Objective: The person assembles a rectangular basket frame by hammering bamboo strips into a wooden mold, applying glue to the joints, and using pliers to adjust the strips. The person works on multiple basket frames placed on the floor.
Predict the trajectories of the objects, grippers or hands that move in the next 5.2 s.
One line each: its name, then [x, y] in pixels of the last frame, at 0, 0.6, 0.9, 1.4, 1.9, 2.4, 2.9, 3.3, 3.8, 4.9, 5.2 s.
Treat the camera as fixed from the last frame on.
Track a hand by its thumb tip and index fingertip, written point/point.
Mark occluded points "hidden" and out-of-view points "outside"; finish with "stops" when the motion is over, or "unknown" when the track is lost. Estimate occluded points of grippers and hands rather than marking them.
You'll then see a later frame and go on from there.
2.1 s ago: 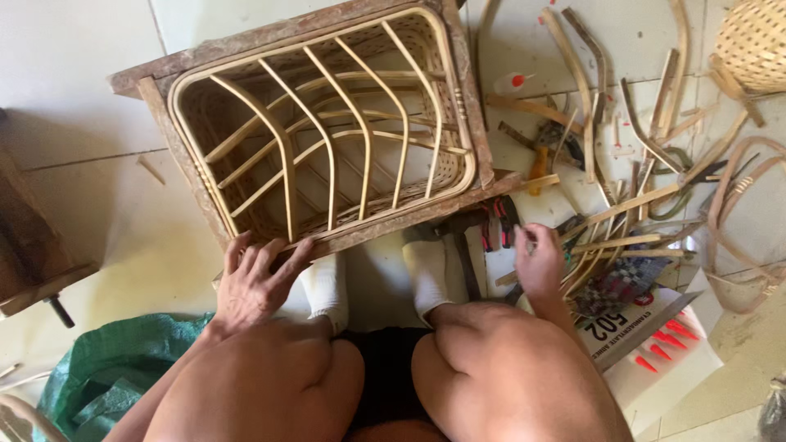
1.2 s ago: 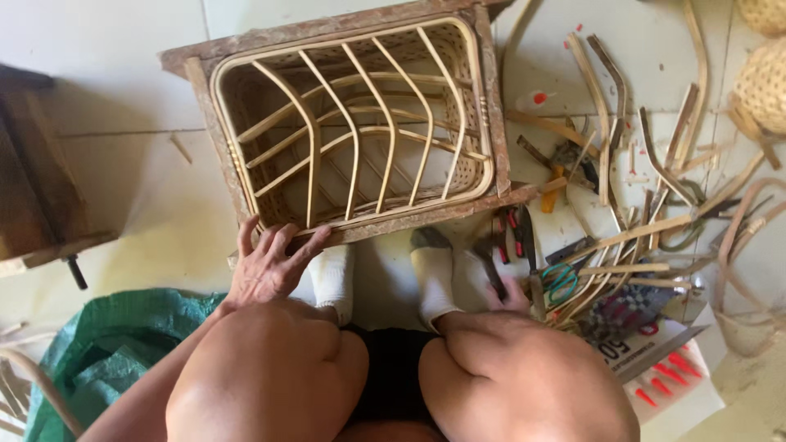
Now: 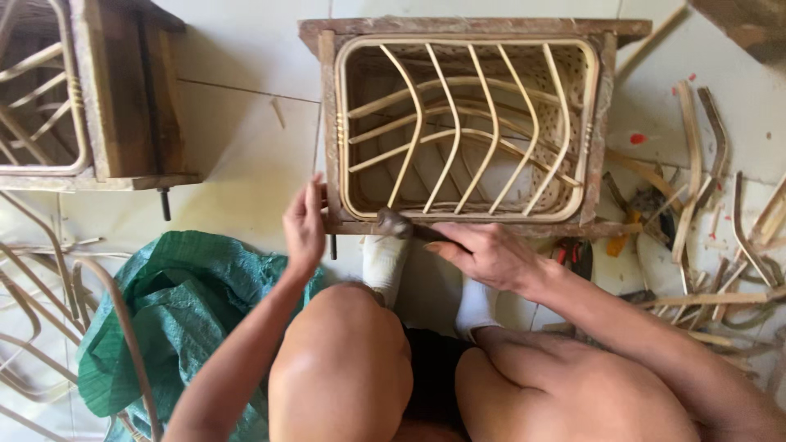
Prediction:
wooden mold with bamboo basket: [467, 129] [467, 131] [463, 124] [478, 120] [444, 111] [427, 119] [427, 117] [411, 115] [422, 115] [428, 97] [427, 110]
hammer: [418, 231] [351, 149] [351, 123] [394, 30] outside outside [582, 1] [566, 26] [547, 15] [596, 143] [610, 138]
left hand: [312, 185]/[324, 174] [304, 184]/[324, 177] [318, 177]/[327, 176] [366, 177]/[328, 130] [306, 93]/[290, 67] outside/[390, 15] outside/[384, 17] outside/[430, 11] outside/[437, 16] [393, 219]/[424, 197] [386, 225]/[422, 202]
right hand: [438, 251]/[435, 228] [365, 167]/[356, 137] [366, 141]/[360, 118] [413, 53]/[423, 69] [486, 17]/[475, 38] [556, 22]/[548, 39] [585, 31]/[568, 36] [570, 49]/[566, 38] [552, 49]/[542, 40] [594, 176]/[580, 170] [608, 172]/[604, 154]

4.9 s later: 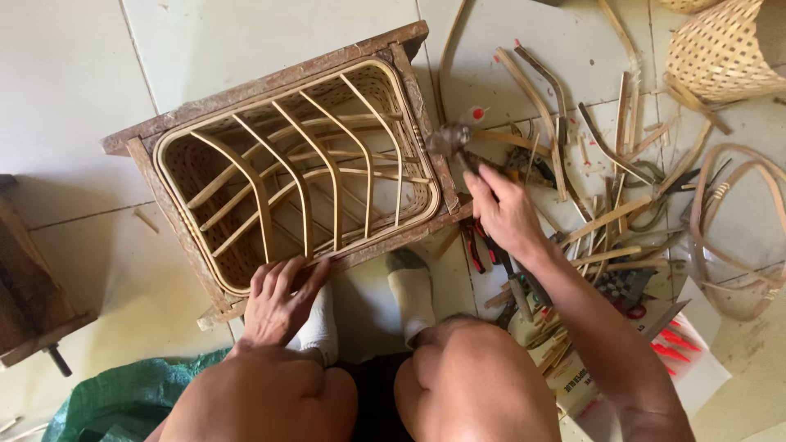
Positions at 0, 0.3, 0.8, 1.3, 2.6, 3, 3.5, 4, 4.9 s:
wooden mold with bamboo basket: [295, 172] [300, 182] [306, 181] [295, 154] [256, 95] [255, 83] [262, 90] stops
hammer: [464, 160] [470, 153] [451, 256] [499, 188] [429, 171] [356, 166] [197, 205] [191, 171] [245, 253]
left hand: [311, 288]/[327, 262] [308, 294]/[330, 264] [313, 294]/[337, 265] [276, 258]/[289, 231] [226, 211]/[204, 188] [245, 236]/[224, 218] [273, 256]/[212, 231] [271, 257]/[214, 232] [270, 256]/[220, 230]
right hand: [475, 188]/[465, 183] [481, 183]/[476, 166] [459, 279]/[461, 258] [484, 218]/[488, 203] [425, 191]/[431, 192] [368, 195]/[363, 178] [221, 216]/[198, 188] [215, 184]/[200, 159] [273, 267]/[249, 237]

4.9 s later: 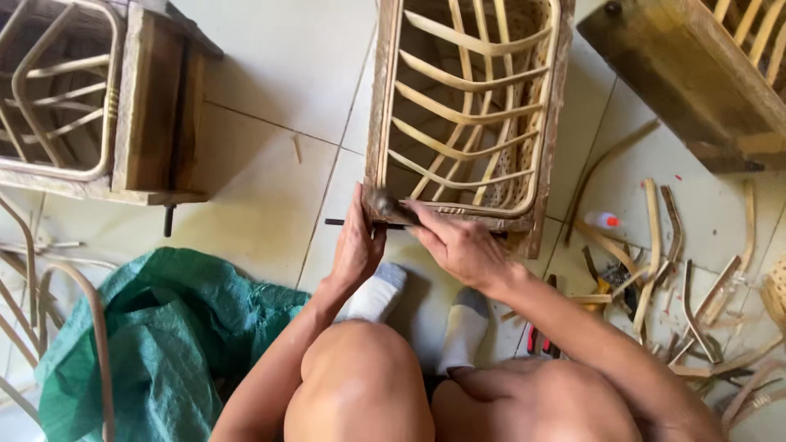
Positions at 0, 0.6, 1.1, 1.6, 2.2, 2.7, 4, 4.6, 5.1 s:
wooden mold with bamboo basket: [469, 101] [467, 114] [464, 109] [463, 101] [464, 108] [462, 115] [467, 89] [458, 84] [458, 77]
hammer: [400, 215] [441, 247] [479, 241] [393, 228] [542, 247] [515, 257] [394, 201] [394, 14] outside
left hand: [380, 231]/[356, 189] [376, 235]/[353, 193] [374, 199]/[366, 179] [315, 184]/[350, 179] [377, 190]/[368, 170] [368, 188]/[367, 177] [328, 135]/[362, 150] [377, 112]/[368, 91] [380, 115]/[360, 87]
right hand: [416, 237]/[411, 203] [458, 266]/[454, 235] [484, 266]/[487, 238] [411, 245]/[406, 213] [539, 269]/[539, 256] [517, 269]/[519, 253] [405, 213]/[398, 181] [414, 30]/[406, 22] outside

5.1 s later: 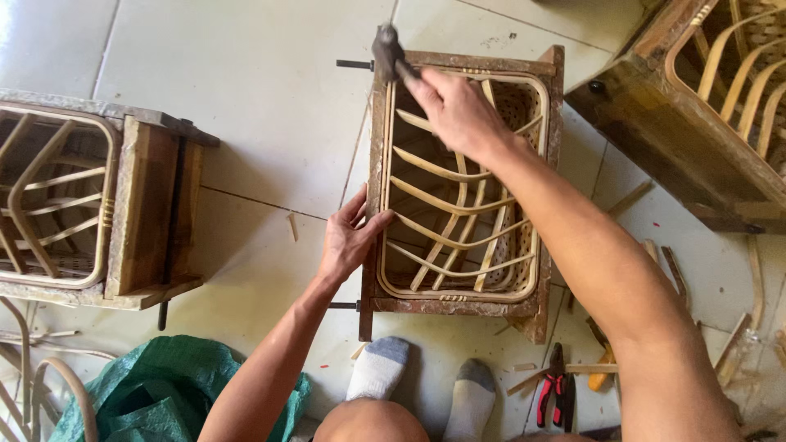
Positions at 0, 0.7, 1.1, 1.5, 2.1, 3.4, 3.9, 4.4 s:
wooden mold with bamboo basket: [464, 187] [457, 184] [458, 180] [451, 185] [453, 190] [447, 197] [454, 195] [455, 190]
hammer: [403, 70] [448, 32] [470, 47] [600, 51] [553, 67] [526, 377] [525, 357] [520, 373]
left hand: [387, 216]/[366, 184] [388, 224]/[358, 191] [425, 306]/[414, 266] [411, 313]/[411, 269] [415, 314]/[410, 269] [412, 324]/[404, 289] [322, 230]/[322, 215] [373, 162]/[364, 150]
right hand: [416, 82]/[419, 102] [456, 53]/[450, 73] [476, 59]/[466, 77] [592, 75]/[575, 81] [553, 80]/[537, 93] [520, 384]/[515, 379] [513, 367]/[510, 366] [513, 378]/[511, 375]

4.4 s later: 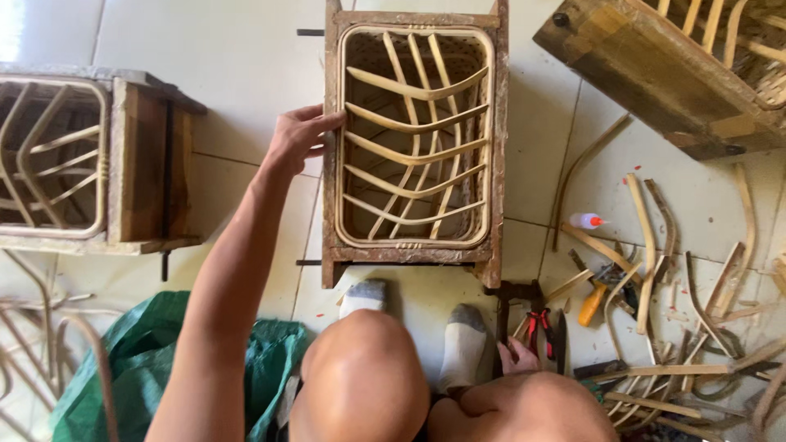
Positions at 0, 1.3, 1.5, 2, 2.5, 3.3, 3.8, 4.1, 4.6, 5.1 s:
wooden mold with bamboo basket: [415, 140] [388, 157] [398, 172] [413, 154] [407, 148] [403, 141] [402, 140] [395, 139] stops
red-handled pliers: [538, 324] [538, 324] [541, 334] [567, 334] [401, 221] [353, 240] [375, 235] [405, 135] [367, 60] [577, 149]
left hand: [337, 119]/[332, 113] [309, 223]/[305, 204] [324, 223]/[319, 211] [343, 232]/[336, 208] [349, 242]/[334, 218] [352, 245]/[331, 228] [341, 242]/[330, 225] [324, 129]/[322, 123] [339, 90]/[335, 87] [327, 108]/[327, 106]
right hand: [497, 333]/[497, 332] [553, 348]/[575, 343] [525, 348]/[550, 325] [560, 343]/[560, 343] [440, 250]/[430, 231] [401, 262]/[404, 249] [418, 258]/[415, 252] [442, 172]/[434, 168] [394, 83]/[413, 87] [570, 174]/[562, 193]

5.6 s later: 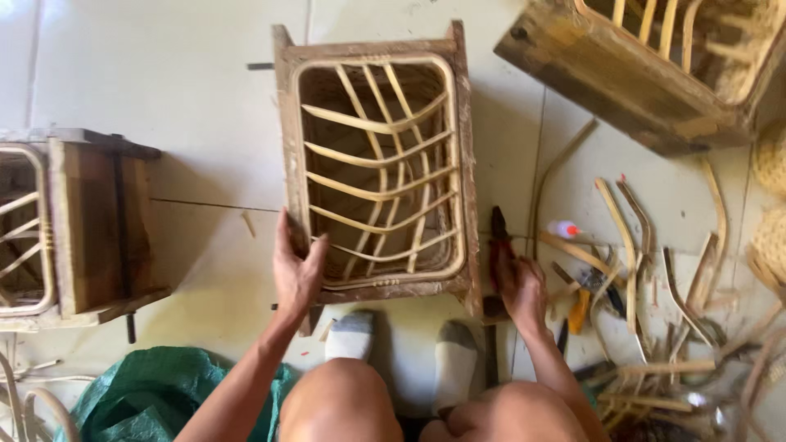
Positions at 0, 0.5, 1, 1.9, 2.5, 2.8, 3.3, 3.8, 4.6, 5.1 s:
wooden mold with bamboo basket: [376, 172] [355, 159] [352, 154] [349, 142] [352, 143] [352, 144] [357, 144] [355, 148] [353, 148] [355, 156]
red-handled pliers: [501, 246] [481, 229] stops
glue bottle with red cap: [564, 228] [543, 212] [544, 140] [342, 35] [332, 32] [364, 27] [385, 30] [405, 37] [444, 38] [450, 124]
left hand: [319, 237]/[281, 207] [298, 225]/[262, 202] [267, 118]/[263, 145] [288, 70]/[258, 52] [289, 69]/[263, 56] [290, 71]/[265, 58] [290, 73]/[268, 61] [289, 77]/[269, 65] [285, 72]/[272, 65] [280, 81]/[273, 78]
right hand: [502, 262]/[506, 262] [533, 214]/[559, 201] [521, 151]/[540, 129] [350, 52]/[342, 18] [342, 47]/[338, 22] [371, 45]/[366, 14] [388, 40]/[389, 16] [412, 43]/[413, 24] [446, 48]/[448, 24] [448, 125]/[451, 134]

